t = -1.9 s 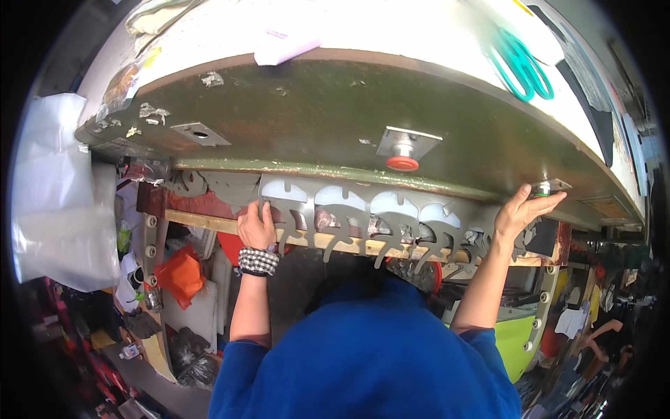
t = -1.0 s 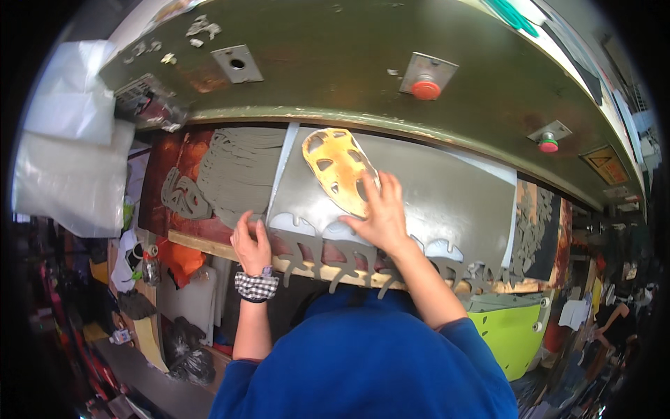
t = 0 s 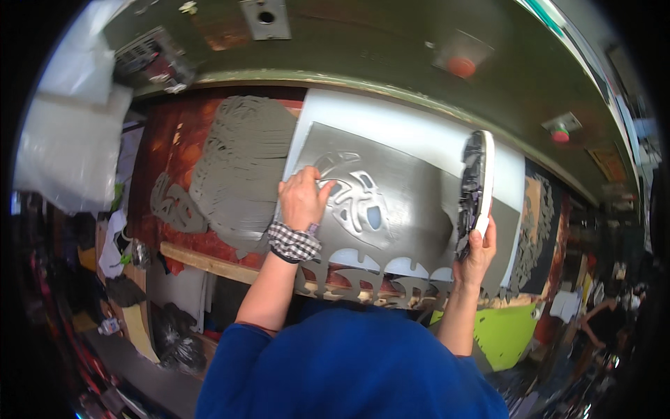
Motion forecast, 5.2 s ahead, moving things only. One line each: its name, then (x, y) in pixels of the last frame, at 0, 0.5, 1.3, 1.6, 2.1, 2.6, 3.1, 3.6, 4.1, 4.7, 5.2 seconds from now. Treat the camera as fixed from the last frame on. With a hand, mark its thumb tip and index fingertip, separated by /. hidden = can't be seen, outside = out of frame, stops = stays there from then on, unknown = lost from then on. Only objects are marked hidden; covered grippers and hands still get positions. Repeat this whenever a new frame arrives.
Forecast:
yellow shoe-shaped cutting die: (475, 194) (416, 199) (433, 140) (433, 140) (433, 140) (433, 140) (414, 177) (495, 198) (486, 232) (489, 177) hidden
gray sheet with cutouts: (403, 215) (403, 215) (402, 166) (410, 150) (433, 232) (433, 232) (433, 232) (433, 232) (433, 232) (405, 197) (404, 176)
red sliding press table with white board: (361, 199) (361, 199) (398, 173) (402, 170) (449, 170) (423, 166) (400, 197) (400, 197) (400, 197) (390, 198) (390, 194)
left hand: (333, 185)/(317, 178) (326, 152)/(310, 157) (276, 165)/(270, 169) (279, 126)/(277, 138) (266, 122)/(270, 127) (278, 151)/(281, 153) (305, 186)/(295, 168) (365, 174)/(366, 153) (362, 168)/(366, 147) (272, 193)/(259, 189) (281, 126)/(275, 125)
right hand: (472, 229)/(484, 208) (417, 246)/(446, 207) (517, 150)/(545, 152) (525, 127)/(565, 149) unknown

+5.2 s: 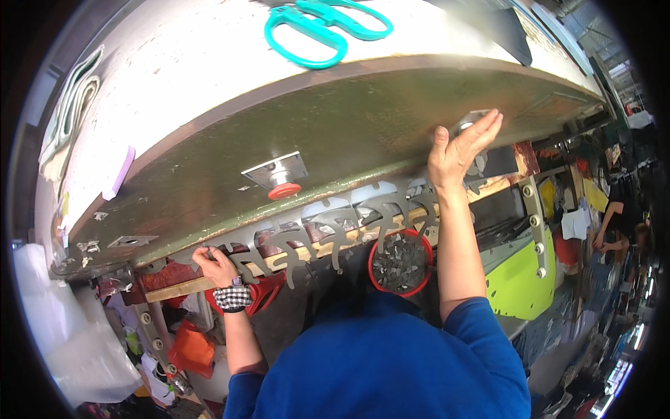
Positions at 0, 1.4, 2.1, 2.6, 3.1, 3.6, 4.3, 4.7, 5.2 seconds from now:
yellow shoe-shaped cutting die: hidden (405, 255) (520, 245) (504, 270) stops
gray sheet with cutouts: (330, 225) (346, 292) (346, 292) (346, 292) (346, 292) (346, 292) (345, 303) (343, 309) (342, 329)
gray cut-out shoe upper: hidden hidden (414, 277) (391, 245) (230, 266) hidden hidden hidden hidden
gray cut-out shoe upper: (353, 324) (353, 324) (353, 324) (353, 324) (353, 324) (332, 307) (240, 277) (253, 313) (275, 307)
left hand: (210, 248)/(206, 250) (330, 260)/(331, 241) (419, 301)/(422, 286) (377, 235)/(395, 243) (204, 280)/(213, 254) (376, 317)/(381, 307) (193, 255)/(214, 249) (274, 303)/(245, 274) (269, 288)/(278, 289)
right hand: (432, 128)/(495, 112) (408, 281)/(432, 241) (508, 262)/(533, 256) (416, 297)/(432, 277) (415, 299)/(428, 277) (423, 302)/(436, 290) (370, 314)/(375, 292) (321, 276)/(321, 271) (300, 305)/(305, 292)

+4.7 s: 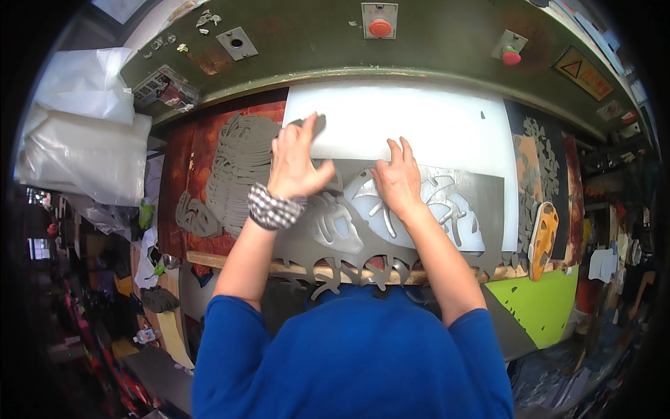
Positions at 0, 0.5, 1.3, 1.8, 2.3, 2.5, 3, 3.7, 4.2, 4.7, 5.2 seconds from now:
gray sheet with cutouts: (382, 220) (379, 226) (381, 230) (381, 230) (367, 225) (365, 224) (351, 227) (334, 228) (328, 238) (315, 244) (330, 247)
gray cut-out shoe upper: (309, 141) (322, 172) (316, 170) (357, 205) (250, 164) (244, 145) hidden hidden hidden hidden hidden
gray cut-out shoe upper: (333, 220) (333, 220) (333, 220) (333, 220) (333, 220) (333, 220) (303, 206) (217, 148) (241, 157) (288, 187) (214, 173)
left hand: (326, 161)/(317, 115) (323, 158)/(327, 170) (335, 168)/(330, 157) (362, 195)/(363, 197) (234, 140)/(244, 118) (249, 164)/(242, 133) (327, 210)/(333, 201) (170, 136)/(184, 129) (238, 156)/(218, 132) (301, 177)/(297, 166) (237, 188)/(215, 147)
right hand: (376, 168)/(379, 160) (347, 182)/(358, 170) (334, 206)/(355, 219) (415, 176)/(406, 201) (370, 258)/(378, 260) (371, 259)/(376, 259) (370, 239)/(371, 216) (357, 254)/(354, 224) (321, 182)/(318, 175) (321, 182)/(318, 160) (323, 204)/(321, 181)

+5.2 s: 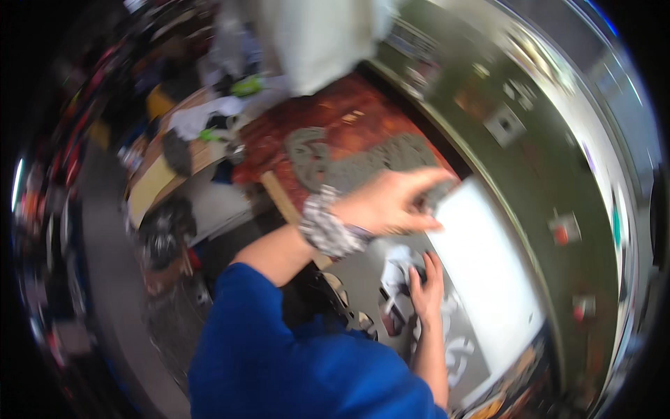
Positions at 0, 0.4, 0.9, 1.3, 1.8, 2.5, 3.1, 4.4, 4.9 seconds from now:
gray sheet with cutouts: (408, 314) (423, 313) (418, 303) (408, 293) (412, 313) (415, 373) outside (202, 367) (200, 367)
gray cut-out shoe upper: (431, 197) (402, 166) (324, 131) (316, 123) (311, 153) hidden hidden hidden hidden
left hand: (434, 231)/(446, 179) (393, 143)/(407, 136) (315, 93)/(319, 97) (316, 133)/(327, 118) (335, 237)/(340, 226) (397, 264)/(398, 257) outside (238, 382)/(241, 379) (235, 391)/(242, 389)
right hand: (412, 271)/(426, 255) (422, 270)/(430, 260) (429, 292)/(432, 283) (461, 321)/(464, 314) (468, 401)/(474, 406) outside unknown

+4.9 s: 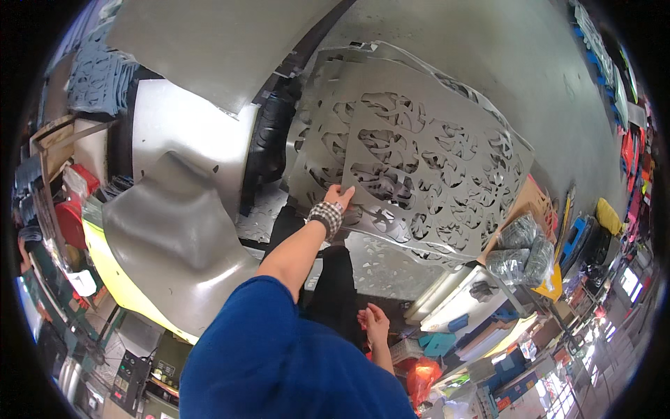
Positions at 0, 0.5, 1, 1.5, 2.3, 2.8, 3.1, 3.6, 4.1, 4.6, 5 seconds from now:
gray sheet with cutouts: (429, 168) (414, 154) (434, 163) stops
plain glossy gray sheet: (220, 37) (220, 37) (220, 37) (234, 7) (247, 12) (219, 26) (209, 21) (228, 39) (183, 116) (183, 243) (169, 257)
left hand: (354, 188)/(344, 186) (312, 180)/(311, 174) (224, 31)/(219, 17) (231, 37)/(223, 20) (240, 51)/(232, 41) (230, 56)/(227, 54) (144, 48)/(164, 37) (179, 52)/(187, 58) (123, 190)/(126, 189) (159, 374)/(166, 383) (168, 399)/(162, 390)
right hand: (367, 309)/(367, 304) (390, 295)/(389, 295) (348, 66)/(349, 67) outside (179, 66)/(174, 35) (186, 134)/(170, 105) (198, 141)/(183, 120) (202, 5)/outside unknown

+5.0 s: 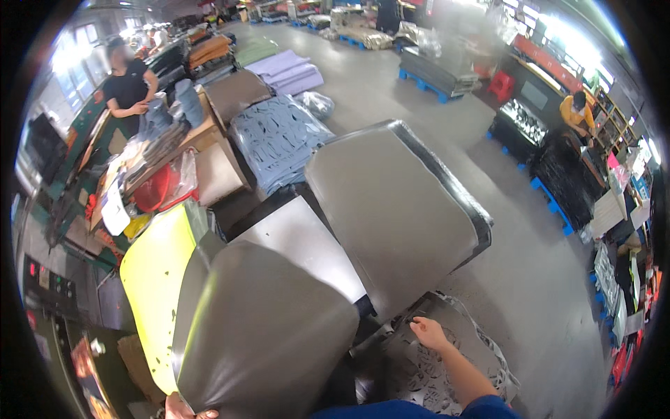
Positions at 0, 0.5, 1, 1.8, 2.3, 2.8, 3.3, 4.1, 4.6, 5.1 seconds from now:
yellow shoe-shaped cutting die: hidden (99, 408) (99, 408) (99, 408) (99, 408) (104, 394) (99, 397) hidden hidden hidden
plain glossy gray sheet: (267, 330) outside outside outside outside outside outside outside outside hidden
right hand: (408, 324)/(413, 317) (456, 343)/(425, 348) (238, 394)/(229, 397) outside unknown

